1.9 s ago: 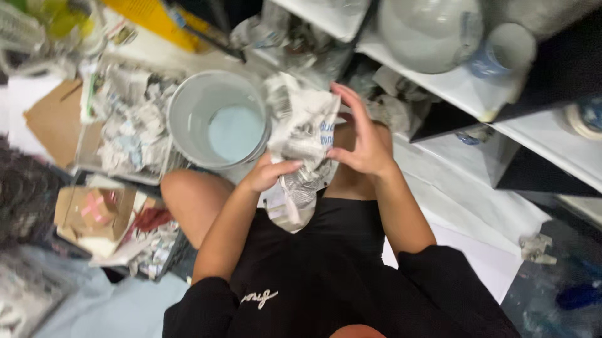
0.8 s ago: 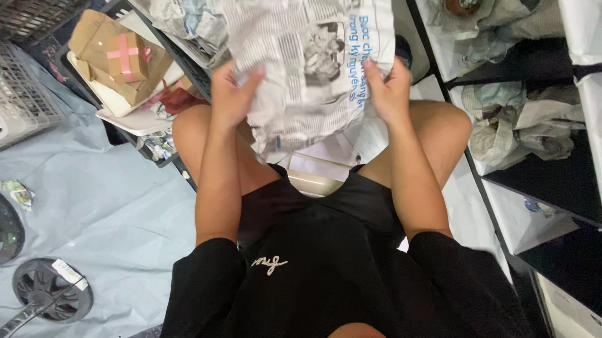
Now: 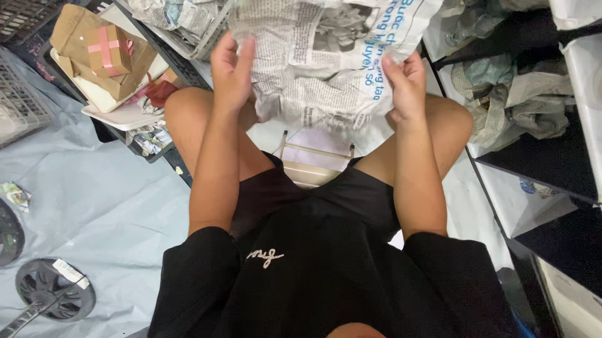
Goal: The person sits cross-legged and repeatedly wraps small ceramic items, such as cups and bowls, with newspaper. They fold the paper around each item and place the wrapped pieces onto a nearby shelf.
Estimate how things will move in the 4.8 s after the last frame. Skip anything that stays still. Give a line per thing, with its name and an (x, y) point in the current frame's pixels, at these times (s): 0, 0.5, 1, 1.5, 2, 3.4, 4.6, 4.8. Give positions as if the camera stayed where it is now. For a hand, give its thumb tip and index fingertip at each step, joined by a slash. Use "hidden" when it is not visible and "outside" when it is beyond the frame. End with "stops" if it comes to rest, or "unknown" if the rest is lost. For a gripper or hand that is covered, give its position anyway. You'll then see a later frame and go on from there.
large newspaper sheet with blue headlines: (325, 58) (334, 87) (325, 89) (315, 95) (342, 107) (257, 249) (349, 56) (346, 54)
left hand: (261, 50)/(261, 36) (275, 77)/(270, 71) (258, 70)/(259, 45) (328, 99)/(325, 87) (317, 89)/(315, 77) (285, 295)/(273, 295) (335, 61)/(335, 51) (328, 59)/(327, 45)
right hand: (386, 58)/(388, 45) (399, 58)/(394, 66) (382, 65)/(404, 39) (341, 102)/(337, 86) (399, 61)/(390, 57) (283, 219)/(218, 161) (374, 73)/(379, 57) (369, 65)/(371, 50)

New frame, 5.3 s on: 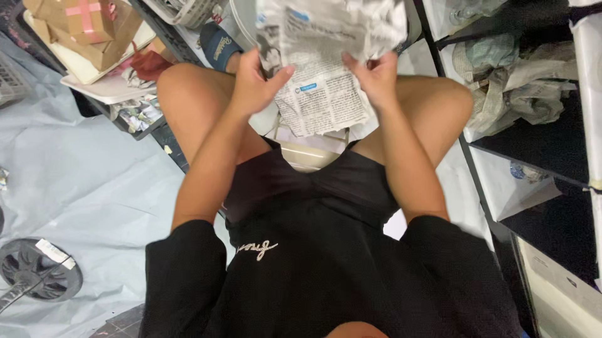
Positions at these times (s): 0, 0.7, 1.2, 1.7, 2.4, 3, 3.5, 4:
large newspaper sheet with blue headlines: (322, 64) (318, 102) (322, 104) (320, 90) (321, 97) (325, 57) (335, 68) (325, 86)
left hand: (292, 67)/(285, 56) (289, 95)/(298, 81) (316, 99)/(308, 89) (311, 85)/(307, 67) (312, 86)/(315, 73) (310, 71)/(305, 55) (307, 75)/(309, 61) (301, 80)/(306, 84)
right hand: (345, 58)/(350, 47) (345, 90)/(345, 85) (336, 89)/(332, 74) (339, 80)/(340, 54) (344, 83)/(339, 64) (328, 105)/(343, 51) (354, 75)/(356, 59) (368, 74)/(359, 78)

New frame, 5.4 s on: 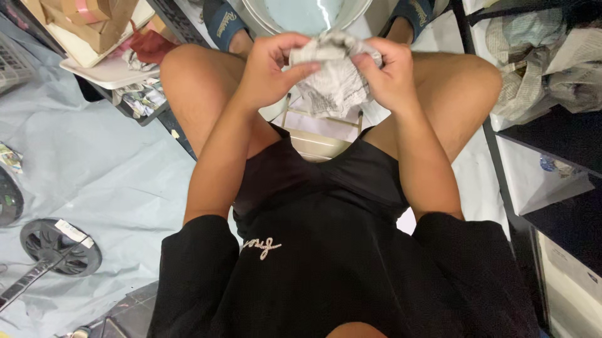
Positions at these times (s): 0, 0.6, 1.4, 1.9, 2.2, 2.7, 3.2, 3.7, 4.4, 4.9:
large newspaper sheet with blue headlines: (331, 70) (328, 57) (322, 60) (324, 66) (331, 58) (323, 56) (300, 42) (297, 72) (295, 59) (298, 63)
left hand: (318, 63)/(320, 43) (318, 62)/(320, 40) (304, 81)/(317, 67) (328, 69)/(323, 58) (328, 73)/(326, 56) (316, 61)/(312, 54) (284, 62)/(275, 42) (268, 73)/(281, 68) (273, 70)/(273, 48) (289, 71)/(286, 60)
right hand: (356, 54)/(357, 56) (350, 54)/(348, 43) (343, 61)/(341, 31) (339, 58)/(339, 44) (348, 43)/(347, 32) (332, 62)/(336, 35) (315, 51)/(314, 38) (310, 53)/(303, 50) (306, 54)/(303, 30) (306, 58)/(304, 38)

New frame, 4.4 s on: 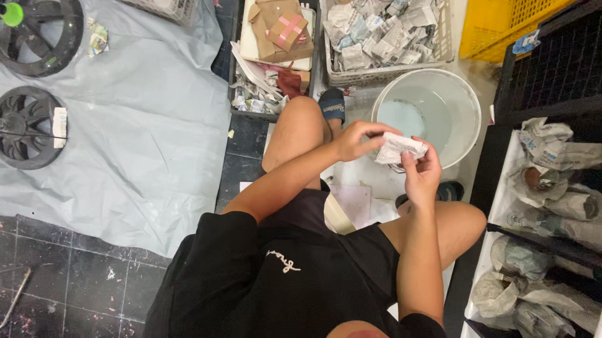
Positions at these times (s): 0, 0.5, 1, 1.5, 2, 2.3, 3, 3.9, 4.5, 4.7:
large newspaper sheet with blue headlines: (399, 149) (397, 152) (398, 154) (400, 154) (391, 159) (390, 158) (389, 159) (392, 148) (462, 34) hidden
left hand: (385, 144)/(397, 134) (390, 152)/(390, 145) (389, 157)/(379, 153) (390, 160)/(384, 159) (388, 152)/(387, 150) (387, 149)/(385, 151) (390, 151)/(389, 150) (388, 148)/(393, 142) (394, 150)/(405, 115) (392, 142)/(403, 115)
right hand: (405, 151)/(412, 138) (404, 154)/(411, 143) (412, 150)/(411, 146) (413, 151)/(412, 149) (407, 152)/(403, 152) (406, 151)/(400, 153) (406, 153)/(398, 151) (405, 152)/(404, 142) (460, 50)/(493, 34) (410, 83)/(436, 62)

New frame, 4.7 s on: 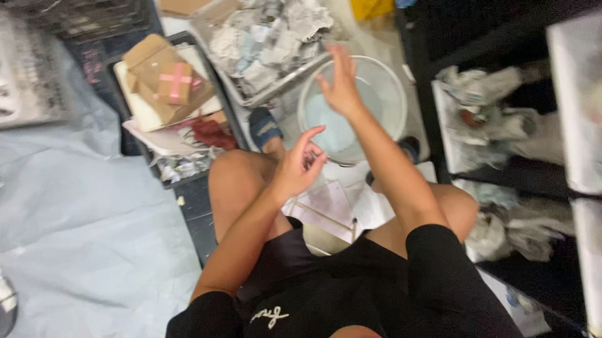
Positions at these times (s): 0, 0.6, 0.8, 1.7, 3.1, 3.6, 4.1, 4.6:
smaller torn newspaper sheet: hidden outside outside outside (412, 145) (370, 133) (366, 131) (379, 149)
clear plastic wrapper with red dot: hidden hidden hidden outside (404, 172) (359, 161) (368, 175) (364, 171)
left hand: (326, 159)/(324, 128) (367, 186)/(380, 164) (370, 191)/(382, 169) (364, 201)/(379, 172) (359, 169)/(363, 166) (338, 166)/(344, 144) (342, 161)/(345, 153) (340, 156)/(344, 156)
right hand: (321, 79)/(334, 50) (457, 152)/(499, 123) (505, 175)/(553, 152) outside (433, 169)/(422, 154) (379, 149)/(373, 135) (377, 174)/(397, 157) (383, 180)/(387, 173)

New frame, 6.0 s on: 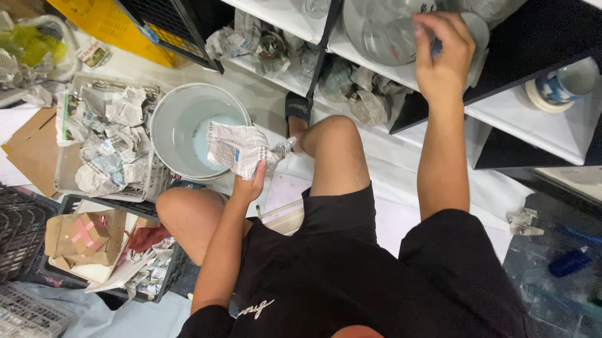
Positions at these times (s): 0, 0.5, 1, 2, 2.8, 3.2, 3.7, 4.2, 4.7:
smaller torn newspaper sheet: (243, 148) (246, 144) (246, 143) (249, 133) (248, 167) (222, 148) (240, 163) (229, 158) (233, 165)
clear plastic wrapper with red dot: (390, 33) (388, 21) (388, 21) (388, 21) hidden hidden hidden hidden hidden
left hand: (263, 163)/(264, 154) (262, 162)/(263, 152) (263, 159)/(264, 149) (263, 151)/(261, 140) (223, 160)/(223, 154) (210, 167)/(206, 161) (219, 172)/(215, 176) (195, 171)/(187, 156) (203, 161)/(204, 164)
right hand: (424, 33)/(417, 21) (422, 58)/(421, 20) unknown

